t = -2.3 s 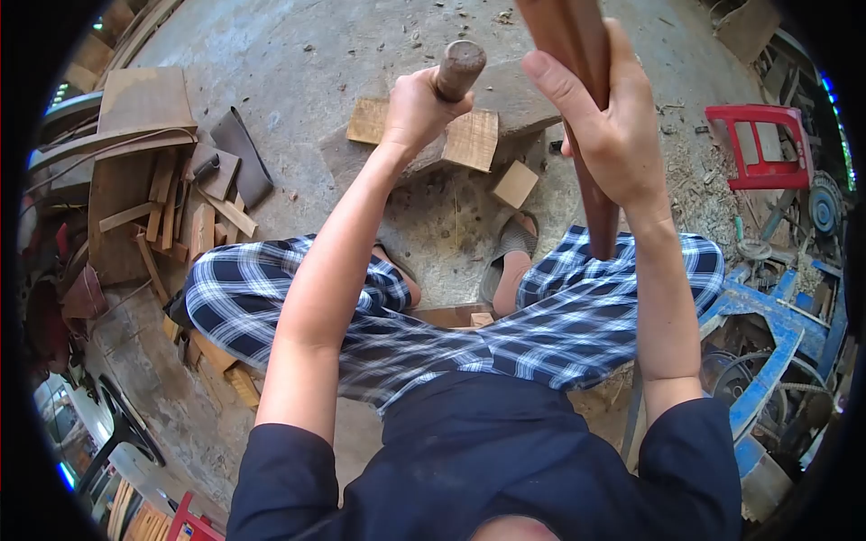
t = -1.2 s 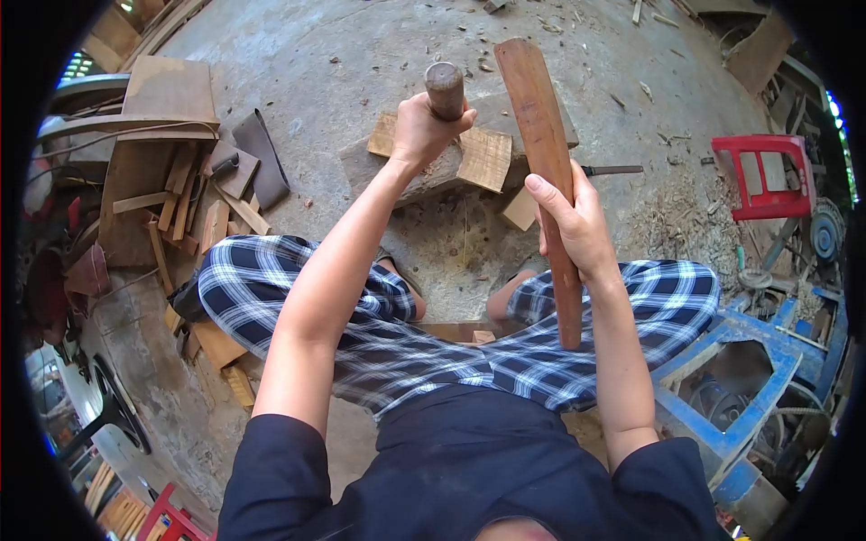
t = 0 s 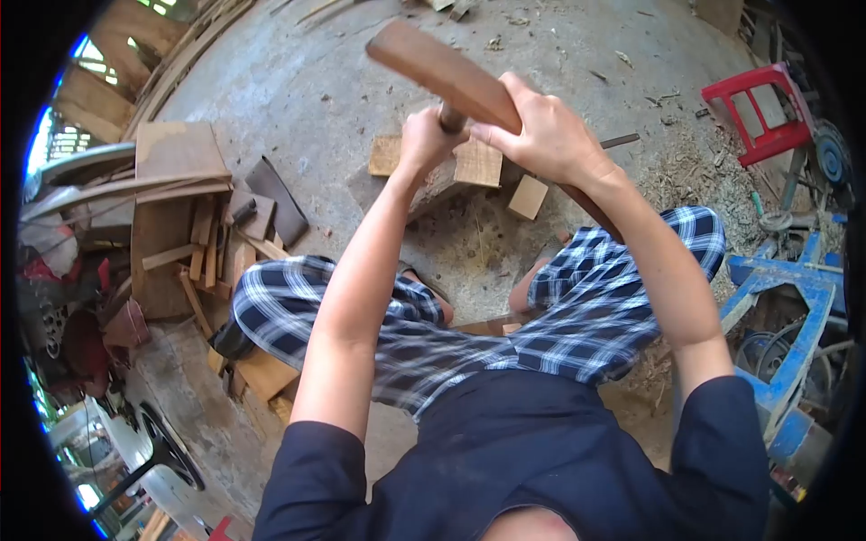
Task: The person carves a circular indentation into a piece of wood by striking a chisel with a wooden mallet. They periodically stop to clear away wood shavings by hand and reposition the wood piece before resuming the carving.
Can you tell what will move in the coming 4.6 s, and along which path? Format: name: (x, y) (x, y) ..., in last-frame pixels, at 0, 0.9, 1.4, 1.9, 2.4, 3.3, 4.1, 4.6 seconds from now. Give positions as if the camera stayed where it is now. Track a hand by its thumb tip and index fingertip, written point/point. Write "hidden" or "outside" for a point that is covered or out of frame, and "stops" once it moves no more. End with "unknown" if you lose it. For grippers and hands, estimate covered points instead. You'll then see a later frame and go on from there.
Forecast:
wooden-handled chisel: (451, 120) (436, 108) (450, 102) (425, 97) (439, 108) (444, 107) (448, 104) (455, 109)
long flat wooden mallet: (503, 114) (539, 139) (542, 140) (539, 148) (536, 149) (533, 150) (532, 147) (522, 114)
left hand: (470, 128)/(456, 119) (467, 120)/(453, 118) (467, 124)/(460, 106) (457, 107)/(449, 96) (458, 123)/(453, 110) (462, 117)/(455, 113) (468, 115)/(457, 108) (477, 120)/(466, 108)
right hand: (481, 129)/(501, 85) (511, 142)/(528, 137) (516, 144)/(532, 139) (516, 153)/(534, 149) (512, 158)/(530, 154) (510, 159)/(527, 152) (505, 153)/(525, 148) (488, 132)/(515, 97)

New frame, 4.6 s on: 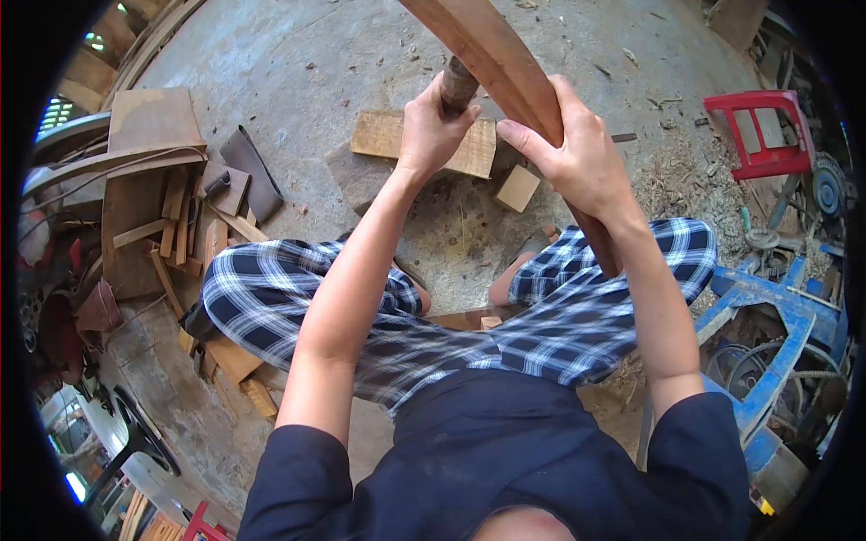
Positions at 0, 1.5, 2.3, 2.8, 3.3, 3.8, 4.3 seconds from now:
wooden-handled chisel: (456, 92) (426, 102) (444, 109) (413, 102) (440, 102) (473, 104) (462, 114)
long flat wooden mallet: (539, 111) (526, 101) (531, 150) (535, 154) (540, 160) (574, 141) (534, 136)
left hand: (479, 107)/(468, 92) (454, 119)/(446, 112) (445, 116)/(444, 100) (435, 119)/(433, 103) (458, 125)/(458, 107) (483, 130)/(482, 120) (479, 133)/(478, 122)
right hand: (499, 126)/(531, 90) (471, 119)/(508, 65) (502, 163)/(523, 150) (504, 165)/(524, 156) (510, 166)/(530, 157) (530, 140)/(555, 118) (500, 155)/(533, 117)

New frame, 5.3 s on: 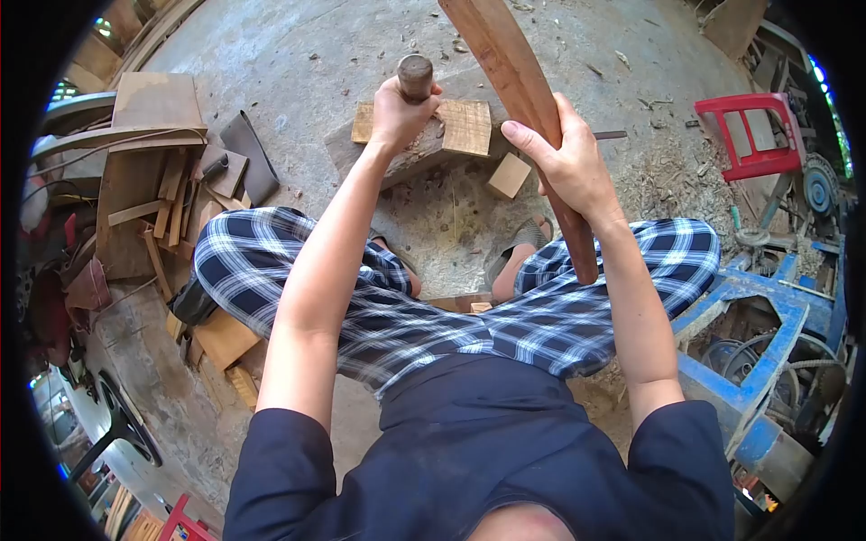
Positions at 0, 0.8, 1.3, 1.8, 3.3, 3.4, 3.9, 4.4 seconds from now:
wooden-handled chisel: (414, 87) (414, 80) (448, 82) (411, 75) (437, 79) (432, 79) (446, 80) (451, 83)
long flat wooden mallet: (539, 119) (532, 109) (544, 62) (524, 100) (539, 114) (536, 120) stops
left hand: (434, 100)/(432, 89) (438, 93)/(437, 88) (462, 96)/(458, 88) (438, 90)/(431, 79) (450, 107)/(451, 100) (451, 107)/(454, 94) (458, 109)/(460, 97) (465, 109)/(466, 101)
right hand: (506, 127)/(529, 108) (494, 119)/(516, 106) (489, 48)/(513, 28) (487, 105)/(510, 89) (505, 121)/(521, 114) (505, 124)/(519, 121) stops

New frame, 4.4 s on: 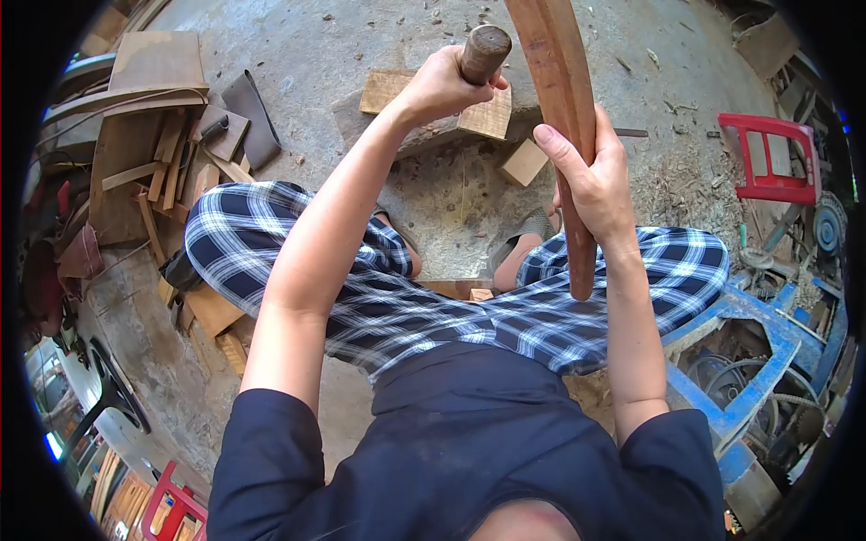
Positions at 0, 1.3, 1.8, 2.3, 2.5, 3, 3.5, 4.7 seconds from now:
wooden-handled chisel: (480, 62) (500, 83) (490, 82) (475, 77) (430, 57) (445, 58) (481, 70) (445, 64)
long flat wooden mallet: (572, 124) (621, 100) (561, 112) (557, 109) (562, 122) (554, 126) (639, 67) (557, 125)
left hand: (493, 91)/(494, 83) (500, 113)/(509, 101) (504, 108)/(511, 97) (485, 105)/(488, 96) (465, 78)/(466, 69) (472, 78)/(470, 65) (492, 96)/(495, 88) (464, 80)/(466, 72)
right hand: (540, 127)/(554, 119) (568, 91)/(598, 78) (534, 114)/(565, 90) (524, 128)/(560, 98) (527, 121)/(556, 98) (524, 130)/(546, 117) (572, 53)/(599, 18) (526, 131)/(549, 118)

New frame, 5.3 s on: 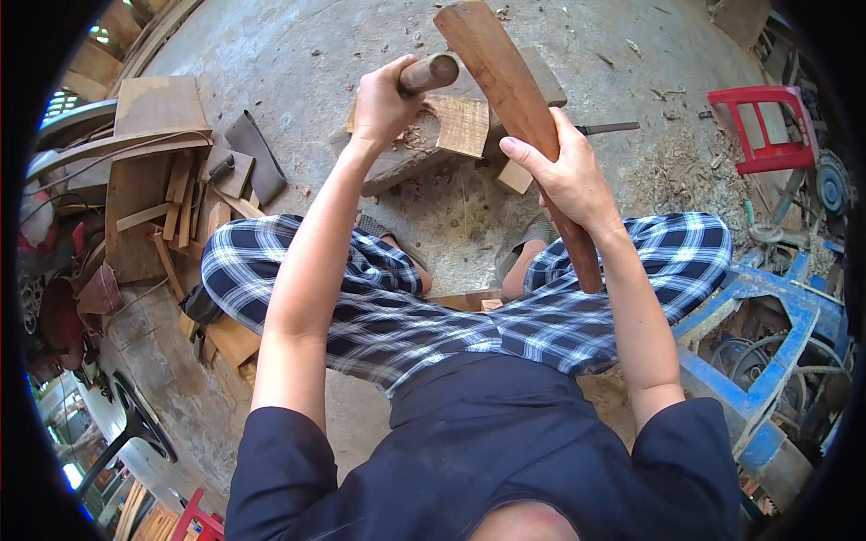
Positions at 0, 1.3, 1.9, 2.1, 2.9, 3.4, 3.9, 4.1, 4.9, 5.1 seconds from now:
wooden-handled chisel: (418, 77) (322, 54) (280, 35) (333, 48) (410, 90) (448, 99) (456, 97) (454, 114) (427, 72) (439, 70)
long flat wooden mallet: (532, 133) (523, 148) (524, 133) (533, 119) (544, 139) (546, 116) (553, 108) (511, 131) (534, 133) (533, 134)
left hand: (422, 85)/(420, 67) (327, 23)/(313, 34) (301, 5)/(288, 13) (365, 27)/(355, 32) (457, 100)/(434, 102) (487, 119)/(461, 115) (489, 120)/(473, 108) (492, 127)/(490, 105) (470, 73)/(452, 82) (481, 80)/(459, 87)
right hand: (505, 141)/(528, 121) (507, 164)/(539, 139) (509, 148)/(540, 127) (508, 120)/(535, 106) (519, 145)/(538, 135) (514, 130)/(538, 115) (496, 133)/(529, 96) (485, 151)/(516, 110) (504, 143)/(527, 131) (503, 144)/(525, 129)

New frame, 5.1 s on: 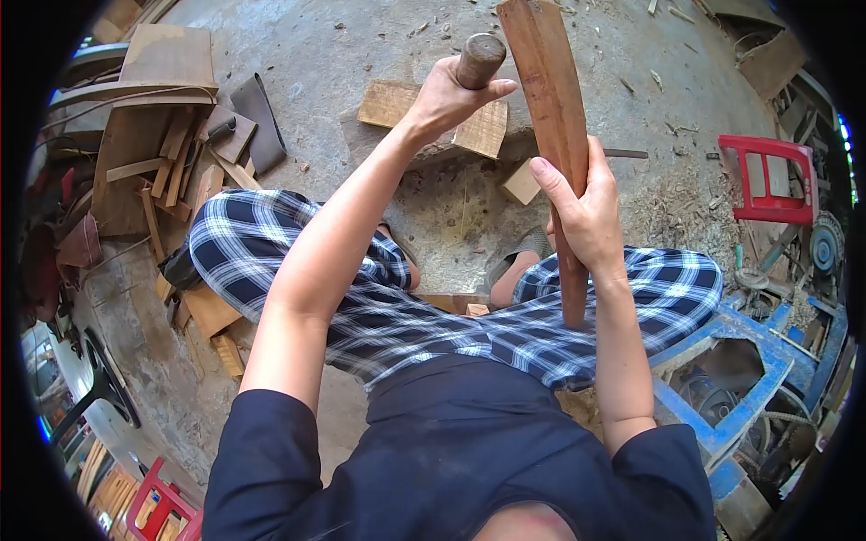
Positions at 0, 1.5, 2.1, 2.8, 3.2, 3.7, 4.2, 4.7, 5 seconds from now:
wooden-handled chisel: (475, 69) (528, 113) (526, 114) (415, 45) (435, 48) (453, 63) (440, 57) (503, 92) (510, 110)
long flat wooden mallet: (563, 156) (600, 150) (572, 145) (573, 158) (572, 159) (568, 161) (565, 163) (634, 83) (587, 124)
left hand: (517, 89)/(491, 90) (536, 129)/(538, 108) (539, 133)/(534, 112) (459, 31)/(444, 47) (479, 41)/(463, 56) (497, 60)/(479, 64) (484, 52)/(466, 60) (536, 95)/(521, 88) (530, 119)/(517, 105)
right hand: (534, 160)/(554, 148) (570, 158)/(593, 142) (545, 161)/(571, 140) (544, 166)/(560, 160) (543, 170)/(561, 166) (538, 168)/(559, 165) (536, 170)/(555, 167) (585, 114)/(603, 106) (551, 147)/(576, 136)

